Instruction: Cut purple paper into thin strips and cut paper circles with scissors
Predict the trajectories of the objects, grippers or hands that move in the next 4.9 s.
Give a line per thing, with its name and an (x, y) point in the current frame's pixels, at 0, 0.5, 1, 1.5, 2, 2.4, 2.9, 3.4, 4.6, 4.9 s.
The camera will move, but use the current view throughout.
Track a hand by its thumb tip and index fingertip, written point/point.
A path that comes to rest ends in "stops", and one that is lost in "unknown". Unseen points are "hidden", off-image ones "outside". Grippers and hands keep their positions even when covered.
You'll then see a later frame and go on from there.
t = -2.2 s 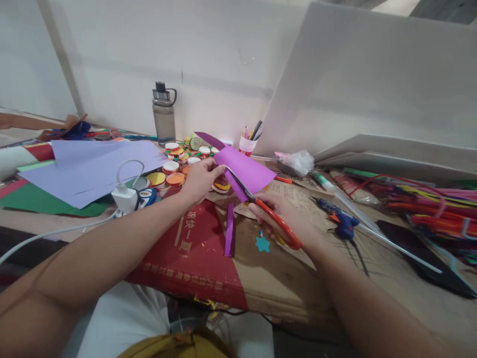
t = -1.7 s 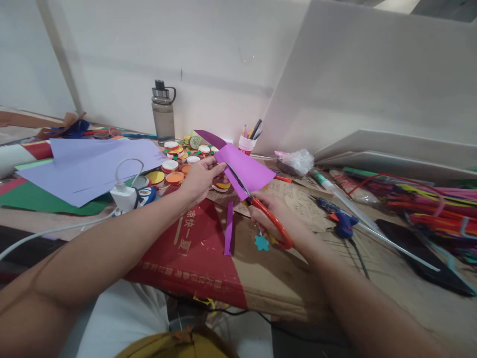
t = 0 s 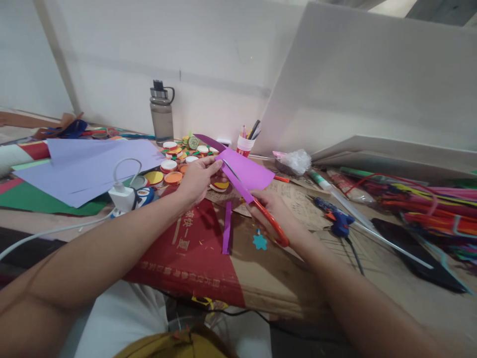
purple paper sheet: (245, 170) (248, 172) (250, 173) (250, 173) (251, 172) (252, 175) (251, 175) (251, 175) (234, 155) (229, 167)
red and yellow scissors: (262, 210) (265, 211) (268, 209) (268, 209) (267, 209) (265, 209) (285, 189) (304, 180) (274, 201) (280, 205)
purple paper strip: hidden hidden hidden hidden hidden (243, 196) (228, 211) (226, 219) (226, 223) (226, 223)
left hand: (228, 159)/(226, 163) (234, 168)/(233, 155) (229, 163)/(225, 151) (231, 164)/(224, 152) (230, 164)/(224, 152) (230, 168)/(223, 160) (236, 179)/(226, 188) (238, 182)/(232, 192) (223, 162)/(220, 160) (223, 171)/(222, 166)
right hand: (246, 207)/(245, 209) (245, 205)/(243, 207) (248, 207)/(245, 205) (252, 208)/(246, 205) (250, 204)/(240, 203) (249, 208)/(240, 204) (272, 183)/(265, 185) (292, 170)/(284, 171) (278, 198)/(279, 196) (278, 185)/(276, 184)

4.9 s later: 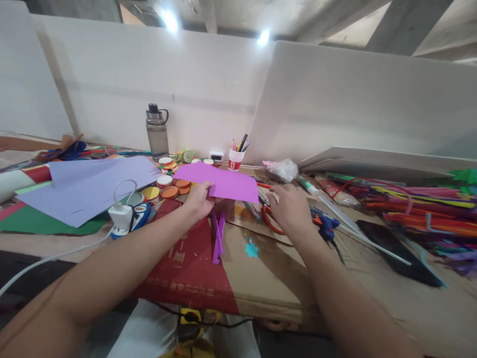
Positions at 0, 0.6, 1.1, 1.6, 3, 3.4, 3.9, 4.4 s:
red and yellow scissors: (269, 214) (286, 217) stops
left hand: (215, 185)/(214, 181) (218, 186)/(221, 181) (215, 183)/(222, 183) (232, 190)/(231, 191) (232, 188)/(227, 186) (230, 189)/(224, 188) (229, 190)/(222, 188) (228, 190)/(219, 188)
right hand: (266, 195)/(266, 194) (232, 200)/(230, 197) (230, 199)/(229, 202) (232, 196)/(232, 201) (240, 188)/(248, 192) (239, 189)/(249, 191) (240, 190)/(252, 189) (243, 189)/(258, 186)

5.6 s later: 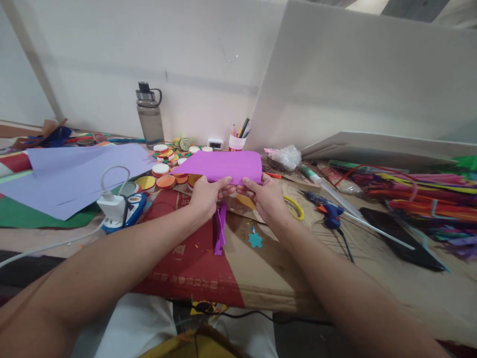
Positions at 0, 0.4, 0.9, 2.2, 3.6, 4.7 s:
purple paper sheet: (221, 166) (219, 165) (221, 164) (222, 166) (218, 164) (231, 171)
left hand: (231, 178)/(218, 176) (229, 176)/(218, 174) (231, 174)/(222, 173) (219, 162)/(223, 168) (211, 160)/(215, 167) (234, 172)/(226, 180)
right hand: (240, 178)/(248, 174) (242, 175)/(247, 180) (245, 174)/(251, 178) (246, 174)/(252, 179) (236, 183)/(243, 188) (234, 182)/(239, 185)

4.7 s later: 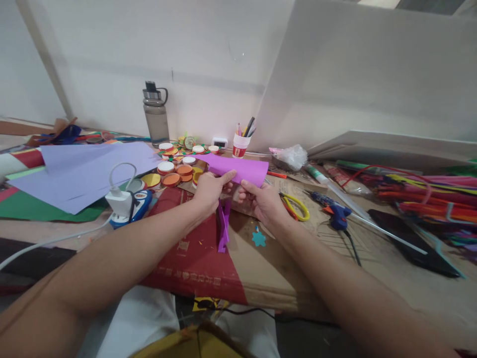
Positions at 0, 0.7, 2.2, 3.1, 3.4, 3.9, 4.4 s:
purple paper sheet: (236, 169) (235, 168) (238, 167) (221, 146) (223, 141) (237, 119) (214, 150)
red and yellow scissors: (291, 204) (291, 204) (291, 204) (278, 196) (277, 196) (282, 188) hidden
left hand: (238, 170)/(230, 178) (236, 171)/(226, 182) (235, 164)/(235, 173) (213, 147)/(208, 152) (220, 137)/(215, 138) (226, 117)/(222, 119) (205, 155)/(203, 156)
right hand: (238, 180)/(244, 183) (240, 182)/(240, 185) (242, 178)/(240, 183) (283, 197)/(283, 200) (284, 206)/(283, 200) (272, 193)/(274, 185) unknown

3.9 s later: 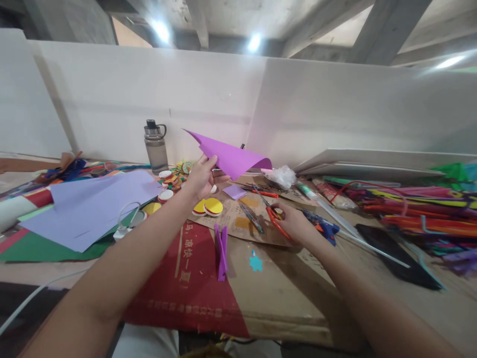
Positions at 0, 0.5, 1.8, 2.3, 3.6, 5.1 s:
purple paper sheet: (230, 157) (212, 180) (217, 177) stops
red and yellow scissors: (274, 215) hidden (249, 219) stops
left hand: (221, 157)/(217, 157) (204, 185)/(202, 185) (217, 188)/(208, 185) (218, 189)/(212, 183) (219, 188)/(212, 182) (221, 191)/(214, 187)

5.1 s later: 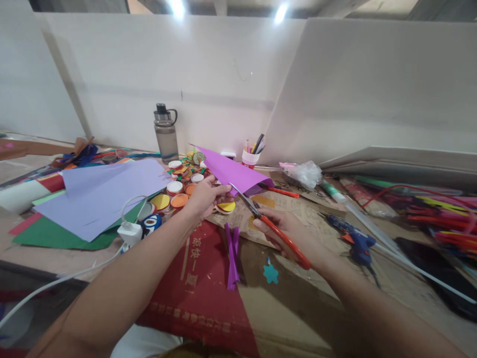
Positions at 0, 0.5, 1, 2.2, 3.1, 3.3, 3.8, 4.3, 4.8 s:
purple paper sheet: (233, 173) (234, 172) (236, 176) (238, 179) stops
left hand: (235, 187)/(227, 182) (230, 182)/(225, 178) (232, 186)/(230, 181) (231, 184)/(228, 183) (227, 178)/(225, 175) (226, 177)/(226, 176) (225, 178)/(224, 177) (225, 179)/(224, 178) (230, 182)/(227, 183)

